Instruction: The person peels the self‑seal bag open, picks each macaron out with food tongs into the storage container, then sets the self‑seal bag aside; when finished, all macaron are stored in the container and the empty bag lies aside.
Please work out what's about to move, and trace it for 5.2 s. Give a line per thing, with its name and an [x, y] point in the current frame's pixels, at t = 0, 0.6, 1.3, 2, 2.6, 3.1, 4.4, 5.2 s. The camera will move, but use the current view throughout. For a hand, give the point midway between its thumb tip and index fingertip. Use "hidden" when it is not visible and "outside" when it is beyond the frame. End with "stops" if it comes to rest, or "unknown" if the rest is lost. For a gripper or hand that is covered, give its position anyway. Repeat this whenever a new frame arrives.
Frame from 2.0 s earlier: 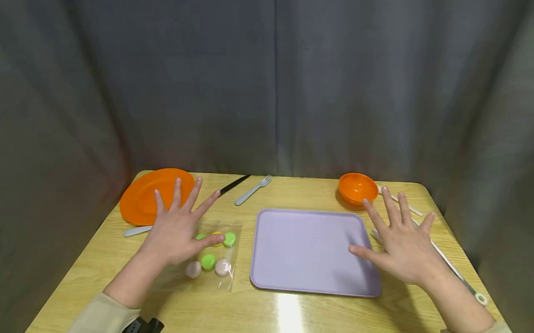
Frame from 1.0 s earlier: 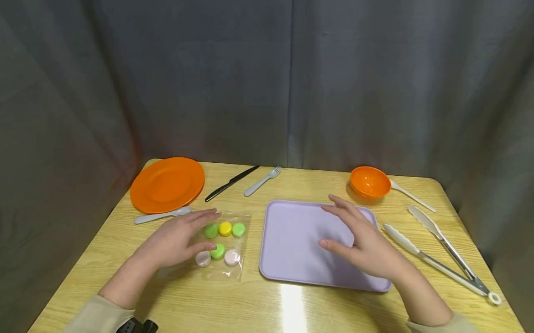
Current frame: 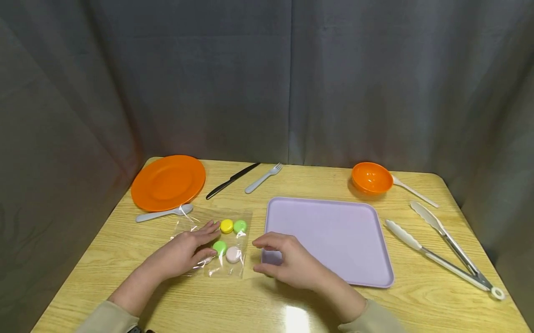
right hand: [255, 253] [237, 266] [235, 264] [249, 258] [245, 248] [249, 243] [246, 233] [249, 224]

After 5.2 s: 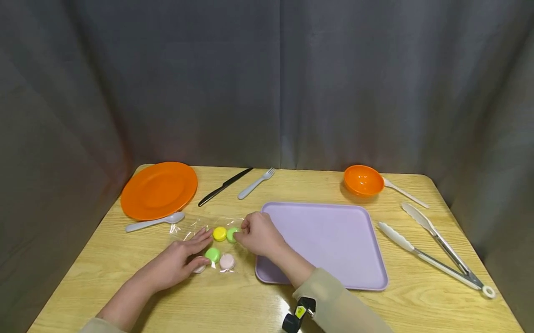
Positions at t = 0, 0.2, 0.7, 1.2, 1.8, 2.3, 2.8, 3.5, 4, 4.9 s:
right hand: [242, 229] [242, 228] [250, 227] [243, 220] [252, 221] [244, 249] [244, 248] [244, 246] stops

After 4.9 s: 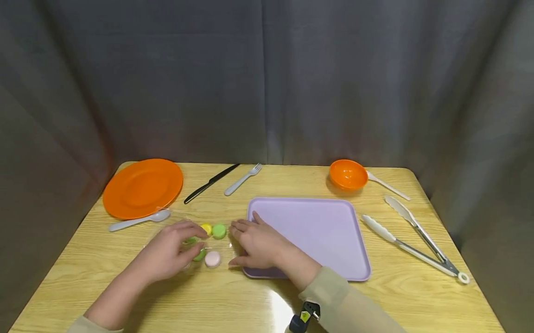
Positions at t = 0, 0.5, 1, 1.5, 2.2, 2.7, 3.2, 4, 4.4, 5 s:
white-tipped metal food tongs: [409, 237] [409, 237] [409, 237] [409, 237] [409, 237] [416, 237] [418, 237] [375, 225] [334, 235] [283, 238]
right hand: [233, 240] [250, 230] [298, 222] [356, 216] [407, 223] [405, 234] [406, 235] [364, 227] [328, 233] [286, 236]

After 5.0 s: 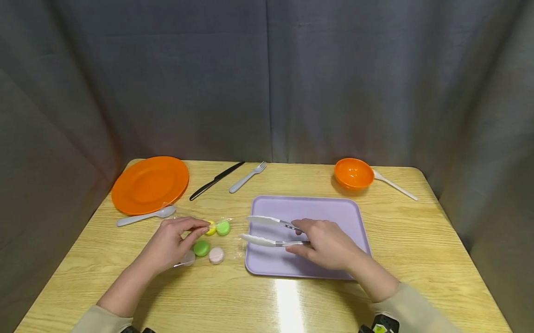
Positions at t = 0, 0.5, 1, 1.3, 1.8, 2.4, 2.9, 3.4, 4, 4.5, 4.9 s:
white-tipped metal food tongs: [284, 234] [263, 235] [255, 233] [254, 233] [269, 234] [303, 220] [316, 219] [316, 218] [282, 230] [260, 233] [247, 238]
green macaron: [223, 228] [223, 228] [223, 228] [223, 228] [235, 225] [269, 208] [285, 208] stops
right hand: [289, 234] [272, 236] [265, 237] [266, 236] [280, 234] [313, 226] [326, 226] [325, 223] [294, 227] [273, 229] [264, 232]

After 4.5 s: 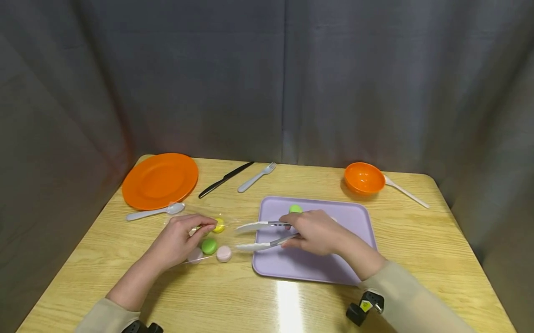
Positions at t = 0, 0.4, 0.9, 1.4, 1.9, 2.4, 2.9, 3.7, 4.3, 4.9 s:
white-tipped metal food tongs: [274, 234] [261, 239] [258, 242] [268, 235] [301, 227] [337, 220] [352, 218] [342, 216] [291, 242] [258, 242]
pale pink macaron: [224, 253] [224, 253] [223, 254] [235, 242] [265, 229] [299, 217] [316, 213] stops
right hand: [281, 230] [272, 233] [266, 236] [280, 231] [310, 225] [342, 222] [356, 218] [345, 219] [300, 242] [270, 245]

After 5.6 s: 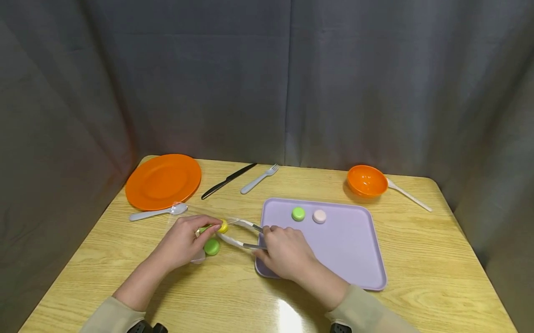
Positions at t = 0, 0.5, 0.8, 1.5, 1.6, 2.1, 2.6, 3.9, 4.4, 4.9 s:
white-tipped metal food tongs: [252, 237] [249, 236] [250, 237] [304, 238] [317, 237] [368, 231] [379, 236] [295, 236] [260, 240] [248, 241]
yellow macaron: [223, 227] [221, 226] [221, 227] [268, 226] [280, 222] [330, 211] [343, 216] stops
right hand: [263, 243] [259, 243] [261, 241] [313, 242] [323, 242] [369, 240] [380, 246] [302, 235] [269, 238] [257, 240]

